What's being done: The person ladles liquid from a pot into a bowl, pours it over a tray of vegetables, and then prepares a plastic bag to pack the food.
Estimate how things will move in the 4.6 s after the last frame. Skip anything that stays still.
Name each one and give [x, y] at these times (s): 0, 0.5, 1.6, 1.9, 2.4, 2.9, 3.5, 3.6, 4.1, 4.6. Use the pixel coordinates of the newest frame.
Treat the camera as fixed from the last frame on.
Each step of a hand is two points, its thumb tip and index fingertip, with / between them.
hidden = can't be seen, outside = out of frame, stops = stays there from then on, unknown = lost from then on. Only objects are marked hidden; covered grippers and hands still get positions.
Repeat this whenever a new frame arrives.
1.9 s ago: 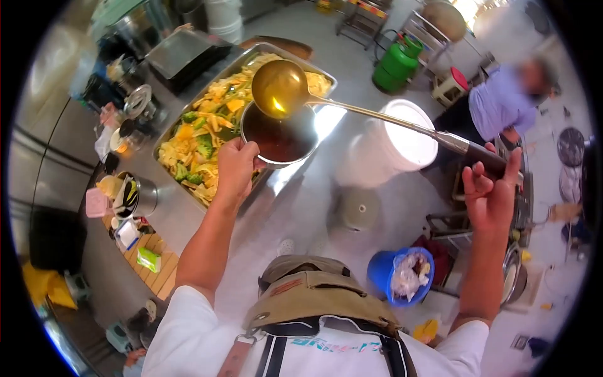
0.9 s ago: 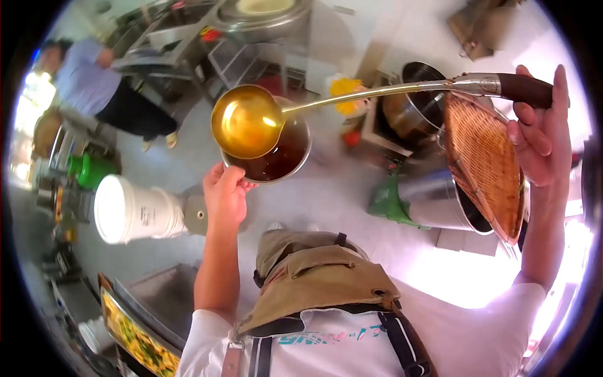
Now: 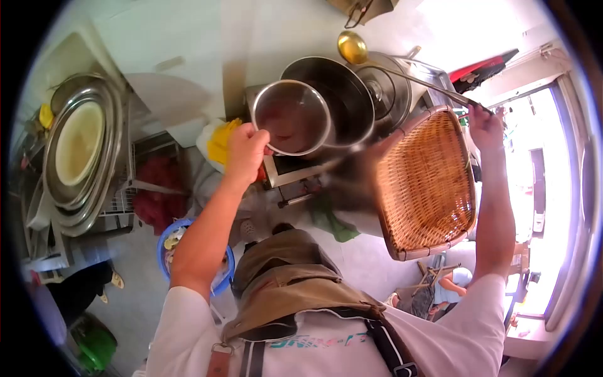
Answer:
long-handled brass ladle: [407, 77] [361, 110] [341, 97] [335, 94] [336, 100] [348, 102] [402, 83] [412, 79] [433, 87] [380, 129]
small steel pot with handle: [291, 118] [257, 114] [256, 130] [259, 128] [261, 130] [267, 132] [302, 108] [314, 100] [349, 92] [272, 192]
left hand: [265, 134]/[264, 141] [235, 134]/[233, 135] [235, 150]/[236, 149] [238, 148]/[240, 146] [241, 151]/[243, 149] [247, 152]/[249, 151] [281, 121]/[280, 126] [294, 111]/[291, 116] [329, 97]/[325, 103] [252, 206]/[253, 213]
right hand: [492, 106]/[480, 106] [390, 71]/[389, 83] [348, 73]/[351, 82] [337, 87]/[340, 89] [343, 80]/[345, 86] [370, 71]/[370, 83] [467, 77]/[450, 84] [484, 79]/[466, 83] [518, 82]/[499, 87] [530, 92]/[489, 93]

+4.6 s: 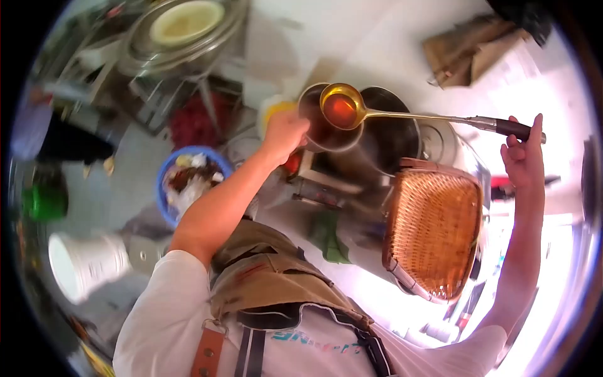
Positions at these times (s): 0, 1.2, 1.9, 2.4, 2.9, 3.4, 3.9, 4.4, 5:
small steel pot with handle: [330, 123] outside outside hidden outside hidden outside outside outside
left hand: [307, 124]/[305, 130] outside outside outside outside unknown

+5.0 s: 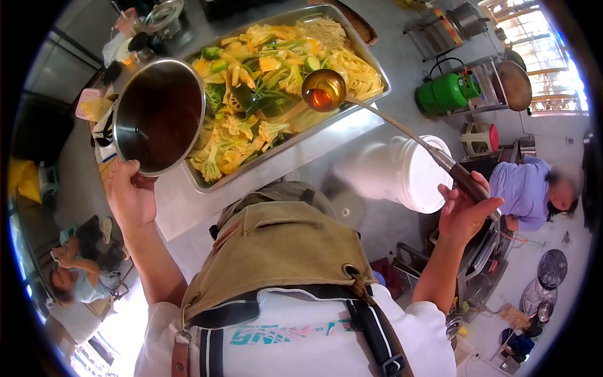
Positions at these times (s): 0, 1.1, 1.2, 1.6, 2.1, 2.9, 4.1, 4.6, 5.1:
long-handled brass ladle: [400, 129] [356, 156] [363, 154] [389, 143] [366, 143] [368, 54] [404, 42] stops
small steel pot with handle: [159, 117] [154, 105] [155, 103] [160, 99] [152, 99] [123, 131] [167, 119] [171, 114] [172, 112]
left hand: [131, 162]/[133, 148] [123, 150]/[127, 131] [125, 147]/[128, 130] [128, 142]/[131, 130] [121, 144]/[125, 131] [109, 179]/[110, 163] [146, 170]/[146, 156] [149, 169]/[149, 150] [149, 165]/[150, 147]
right hand: [505, 203]/[473, 171] [467, 248]/[432, 202] [469, 250]/[438, 203] [475, 249]/[452, 200] [474, 242]/[441, 195] [467, 101]/[438, 86] [421, 88]/[424, 78] [414, 88]/[420, 77] [411, 91]/[417, 80]

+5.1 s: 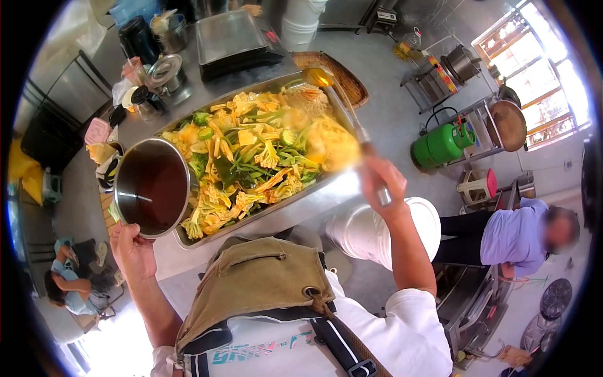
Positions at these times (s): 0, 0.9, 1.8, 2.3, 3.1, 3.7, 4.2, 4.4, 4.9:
long-handled brass ladle: [356, 123] [385, 181] [348, 226] [315, 242] [380, 316] outside outside outside hidden
small steel pot with handle: [153, 188] [176, 184] [197, 237] [193, 263] [238, 271] [343, 369] outside outside outside
left hand: [134, 228]/[136, 213] [152, 225]/[153, 209] [172, 252]/[170, 253] [170, 269]/[165, 272] [209, 272]/[207, 274] [329, 362]/[326, 365] outside outside outside
right hand: [366, 172]/[370, 162] [397, 241]/[405, 227] [344, 285]/[352, 275] [319, 293]/[327, 284] outside outside unknown

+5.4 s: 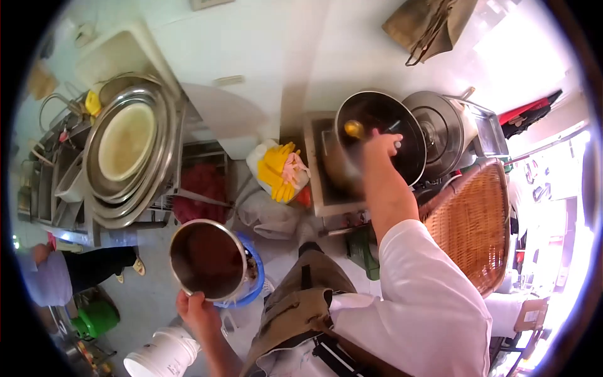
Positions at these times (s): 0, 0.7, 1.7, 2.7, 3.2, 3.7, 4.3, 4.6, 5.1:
long-handled brass ladle: [372, 135] [373, 154] hidden hidden hidden hidden hidden hidden hidden
small steel pot with handle: [209, 260] [218, 201] [220, 237] outside [122, 364] [83, 352] hidden hidden hidden
left hand: [200, 297]/[196, 284] [206, 229]/[201, 219] [218, 277]/[218, 279] outside [134, 375]/outside [92, 361]/[93, 363] unknown
right hand: [400, 136]/[387, 142] [395, 164]/[390, 168] [386, 104]/[381, 104] [236, 332]/[238, 326] [178, 297]/[181, 295] [87, 284]/[88, 282] [97, 322]/[98, 319] [95, 331]/[95, 328] [93, 345]/[92, 343]

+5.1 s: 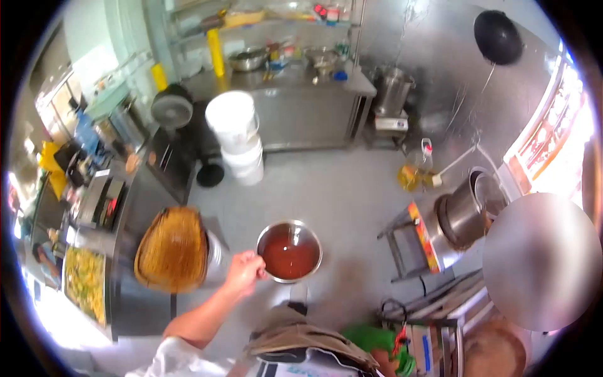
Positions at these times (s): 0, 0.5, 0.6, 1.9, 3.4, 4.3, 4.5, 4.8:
small steel pot with handle: [289, 252] [313, 108] [317, 90] [315, 50] [351, 55] [349, 62] stops
left hand: [263, 262]/[258, 265] [299, 112]/[297, 113] [306, 93]/[304, 93] [313, 49]/[313, 49] [347, 53]/[346, 54] [345, 63]/[344, 64] [345, 61]/[344, 63] [342, 57]/[342, 58]
right hand: [365, 345]/[366, 346] [373, 239]/[375, 242] [378, 187]/[377, 192] [343, 56]/[338, 56] [359, 55]/[359, 56] [357, 61]/[357, 62] stops

